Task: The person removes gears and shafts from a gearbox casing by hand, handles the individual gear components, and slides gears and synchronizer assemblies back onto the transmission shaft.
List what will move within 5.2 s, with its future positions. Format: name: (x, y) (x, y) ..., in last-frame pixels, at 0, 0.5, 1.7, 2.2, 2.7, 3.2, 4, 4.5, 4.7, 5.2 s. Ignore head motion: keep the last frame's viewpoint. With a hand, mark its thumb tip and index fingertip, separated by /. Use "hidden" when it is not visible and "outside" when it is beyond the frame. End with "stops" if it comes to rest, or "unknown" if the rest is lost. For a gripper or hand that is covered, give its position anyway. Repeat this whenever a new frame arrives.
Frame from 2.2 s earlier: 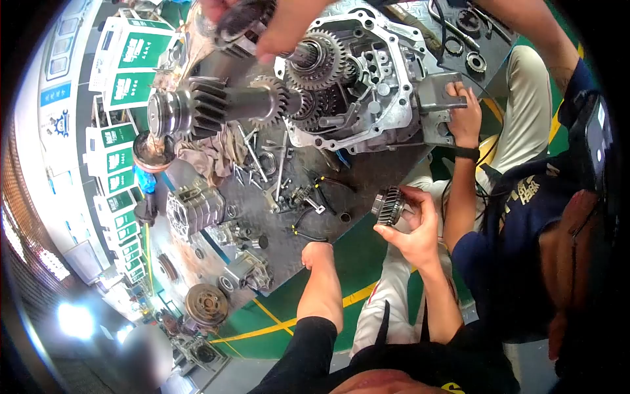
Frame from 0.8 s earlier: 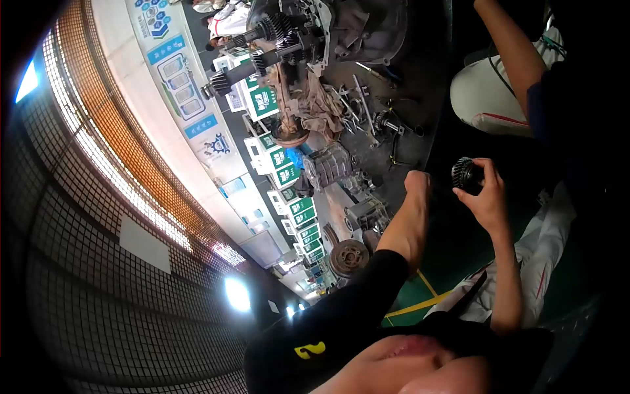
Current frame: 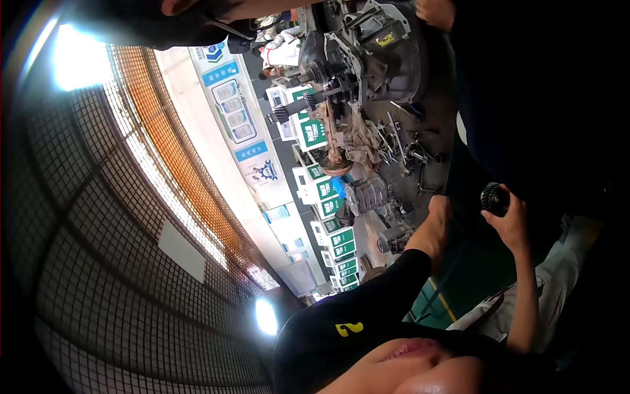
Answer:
helical steel gear: (494, 199) (492, 198) hidden (495, 202) (466, 194) (454, 197) (400, 163) (367, 146) (358, 137) (354, 142)
left hand: (445, 219)/(445, 220) (445, 217)/(444, 218) (440, 223)/(441, 224) (441, 213)/(444, 215) (450, 205)/(455, 206) (451, 215)/(449, 210) (446, 202)/(447, 208) (437, 212)/(446, 219) (433, 211)/(443, 215) (435, 222)/(446, 223)
right hand: (486, 215)/(500, 185) (484, 213)/(500, 184) (488, 208)/(502, 195) (489, 214)/(507, 185) (460, 208)/(476, 185) (450, 210)/(461, 190) (422, 157)/(406, 153) (390, 129)/(374, 143) (372, 117)/(369, 138) (366, 125)/(367, 141)

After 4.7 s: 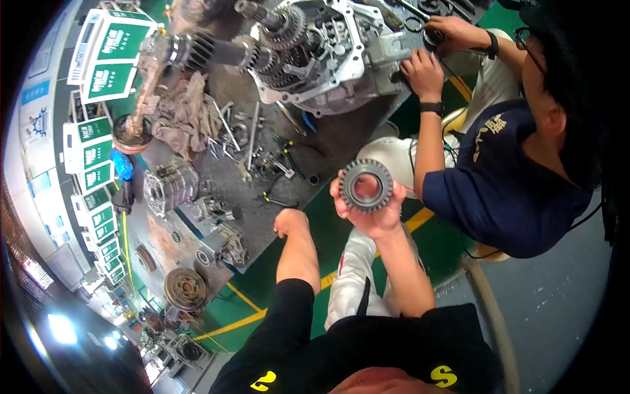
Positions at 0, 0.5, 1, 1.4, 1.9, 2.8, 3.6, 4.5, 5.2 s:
helical steel gear: (366, 185) (346, 182) (325, 176) (320, 179) (323, 172) (341, 136) (336, 128) stops
right hand: (405, 178)/(336, 172) (382, 175)/(324, 172) (322, 197)/(337, 158) (319, 200)/(331, 160) (320, 193)/(334, 157) (338, 149)/(350, 123) (334, 141)/(342, 116) (379, 133)/(384, 121) (378, 135)/(383, 122)

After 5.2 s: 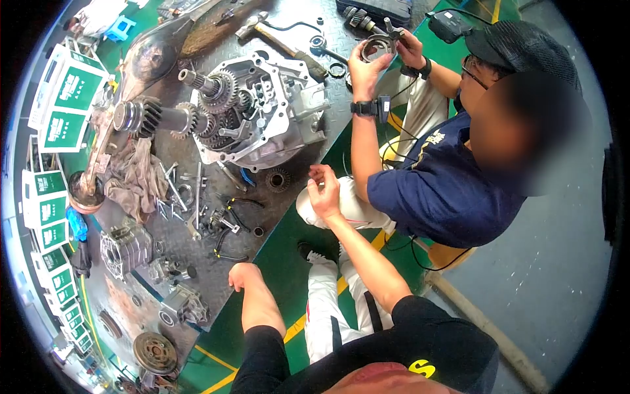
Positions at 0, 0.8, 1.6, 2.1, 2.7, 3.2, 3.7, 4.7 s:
right hand: (310, 181)/(313, 168) (310, 180)/(313, 168) (310, 182)/(310, 171) (309, 167)/(308, 154) (308, 184)/(310, 171) (307, 182)/(308, 171) (233, 85)/(220, 73) (245, 74)/(212, 78)

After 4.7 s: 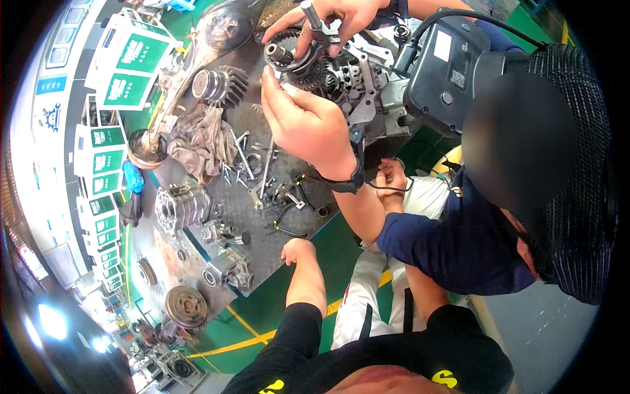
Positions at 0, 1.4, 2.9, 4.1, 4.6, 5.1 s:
right hand: (340, 58)/(304, 57) (334, 62)/(301, 62) (376, 175)/(378, 164) stops

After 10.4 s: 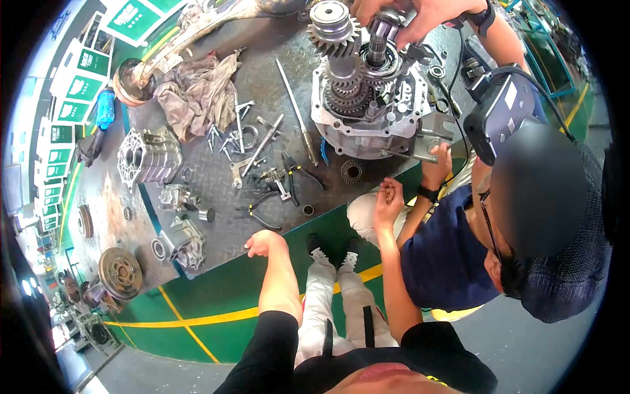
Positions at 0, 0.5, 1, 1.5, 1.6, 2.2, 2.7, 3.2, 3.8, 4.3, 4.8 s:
shift fork with rod: (413, 52) (413, 52) (413, 52) (413, 52) (413, 52) (413, 52) (424, 31) outside (459, 30) (457, 89) (451, 91)
synchronizer sleeve ring: (380, 61) (380, 61) (380, 61) (380, 61) (380, 61) (380, 61) (376, 43) (398, 15) (352, 21) stops
right hand: (381, 189)/(386, 180) (383, 188)/(385, 180) (383, 187)/(384, 180) (380, 190)/(383, 180) (379, 190)/(382, 181) (417, 68)/(452, 42) (415, 26)/(423, 19) outside (462, 17)/(467, 23) (463, 67)/(471, 74) (461, 68)/(468, 75)

